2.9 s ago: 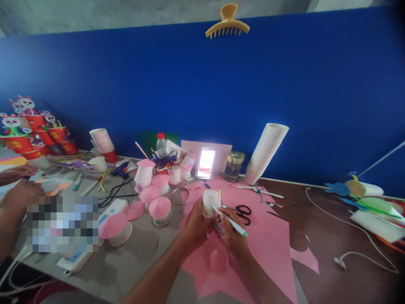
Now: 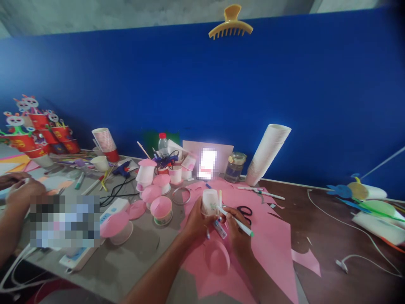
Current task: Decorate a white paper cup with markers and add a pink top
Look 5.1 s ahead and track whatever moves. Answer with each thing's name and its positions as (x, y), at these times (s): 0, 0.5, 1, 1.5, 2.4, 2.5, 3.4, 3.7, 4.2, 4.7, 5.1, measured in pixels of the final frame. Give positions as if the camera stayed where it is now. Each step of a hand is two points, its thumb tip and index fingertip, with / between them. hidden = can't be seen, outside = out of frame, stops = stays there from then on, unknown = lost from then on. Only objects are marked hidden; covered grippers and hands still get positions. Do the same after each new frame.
white marker with green end: (237, 222) (236, 220) (234, 221) (237, 218) (241, 216) (241, 215) (239, 217) (241, 217) stops
right hand: (228, 213)/(223, 211) (231, 212)/(223, 211) (229, 213)/(223, 211) (233, 209)/(226, 209) (232, 208)/(229, 207) (231, 207)/(229, 208) (230, 209)/(226, 209) (233, 207)/(228, 209) (235, 206)/(229, 208) (234, 207)/(228, 208) (234, 207)/(230, 205)

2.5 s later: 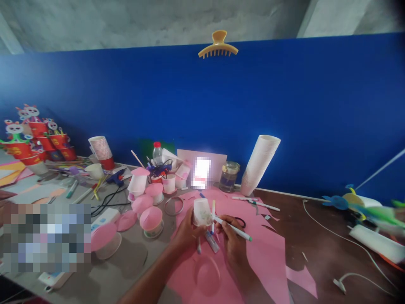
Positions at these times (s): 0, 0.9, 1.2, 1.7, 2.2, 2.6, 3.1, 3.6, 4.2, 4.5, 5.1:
right hand: (222, 220)/(220, 220) (221, 221)/(218, 221) (223, 219)/(220, 221) (226, 218)/(221, 220) (225, 219)/(220, 220) (225, 219)/(222, 216) (228, 218)/(224, 211) (223, 219)/(220, 212) stops

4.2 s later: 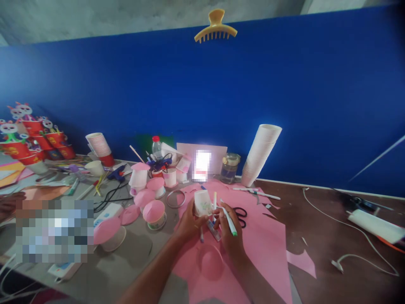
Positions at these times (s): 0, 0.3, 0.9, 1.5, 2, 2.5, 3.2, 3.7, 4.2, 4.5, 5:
white paper cup: (203, 203) (203, 202) (202, 202) (201, 201) (199, 199) (200, 200) (200, 200) (202, 202) (214, 203) (218, 204) (208, 206)
white marker with green end: (228, 219) (228, 218) (228, 220) (223, 225) (224, 227) (222, 229) (221, 228) (226, 222) (230, 217) (235, 216) (229, 215)
left hand: (210, 215)/(203, 198) (209, 215)/(203, 199) (208, 213)/(201, 199) (208, 214)/(202, 196) (204, 209)/(198, 193) (199, 209)/(202, 198) (204, 210)/(199, 195) (209, 216)/(198, 194) (210, 221)/(208, 202) (207, 215)/(203, 199) (213, 218)/(207, 201)
right hand: (222, 211)/(219, 202) (222, 211)/(218, 203) (222, 214)/(221, 203) (217, 219)/(214, 208) (218, 221)/(216, 208) (214, 224)/(213, 209) (213, 223)/(211, 209) (217, 219)/(220, 204) (218, 214)/(224, 201) (224, 209)/(222, 198) (219, 212)/(222, 199)

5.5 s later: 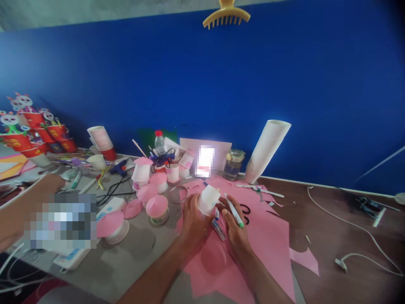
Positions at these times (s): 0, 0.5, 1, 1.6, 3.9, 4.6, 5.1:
white paper cup: (209, 200) (214, 204) (213, 202) (198, 192) (201, 195) (203, 198) (203, 198)
white marker with green end: (234, 211) (235, 212) (238, 212) (238, 212) (224, 211) (223, 214) (232, 213)
left hand: (212, 213)/(200, 194) (214, 216)/(204, 197) (213, 214)/(202, 195) (200, 202)/(193, 191) (202, 206)/(196, 191) (205, 209)/(197, 194) (206, 210)/(197, 196)
right hand: (224, 209)/(228, 197) (224, 207)/(227, 195) (229, 205)/(229, 196) (228, 207)/(229, 198) (224, 212)/(221, 200) (228, 214)/(221, 203) (228, 208)/(228, 198)

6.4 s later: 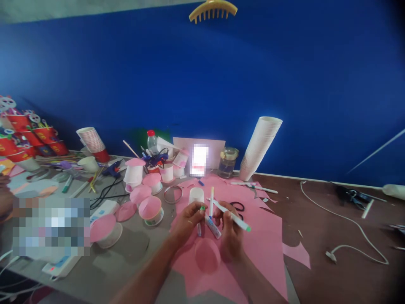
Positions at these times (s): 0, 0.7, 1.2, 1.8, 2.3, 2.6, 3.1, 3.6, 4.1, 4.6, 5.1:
white marker with green end: (232, 216) (229, 210) (227, 210) (225, 210) (223, 211) (223, 210) (223, 209) (214, 210) stops
green marker cap: (202, 209) (205, 214) (206, 215) (208, 216) (207, 217) (206, 215) (226, 195) (219, 192) (219, 192) hidden hidden
pink paper cone top: (208, 255) (208, 255) (208, 255) (208, 255) (208, 255) (208, 255) (208, 255) (209, 256) (202, 253) (222, 208) (227, 200)
left hand: (206, 210)/(206, 210) (211, 215)/(212, 217) (212, 215)/(214, 218) (211, 216)/(217, 221) (207, 218)/(211, 223) (208, 219)/(211, 215) (192, 200)/(185, 189) (202, 210)/(190, 189) (202, 211)/(191, 190) (200, 208)/(191, 190) (194, 204)/(185, 188)
right hand: (228, 209)/(218, 206) (227, 203)/(216, 210) (222, 202)/(214, 210) (220, 204)/(213, 212) (218, 205)/(213, 215) (218, 204)/(213, 213) (228, 209)/(222, 197) (205, 253)/(199, 245) (208, 252)/(203, 250) (224, 202)/(225, 202) (236, 195)/(230, 194)

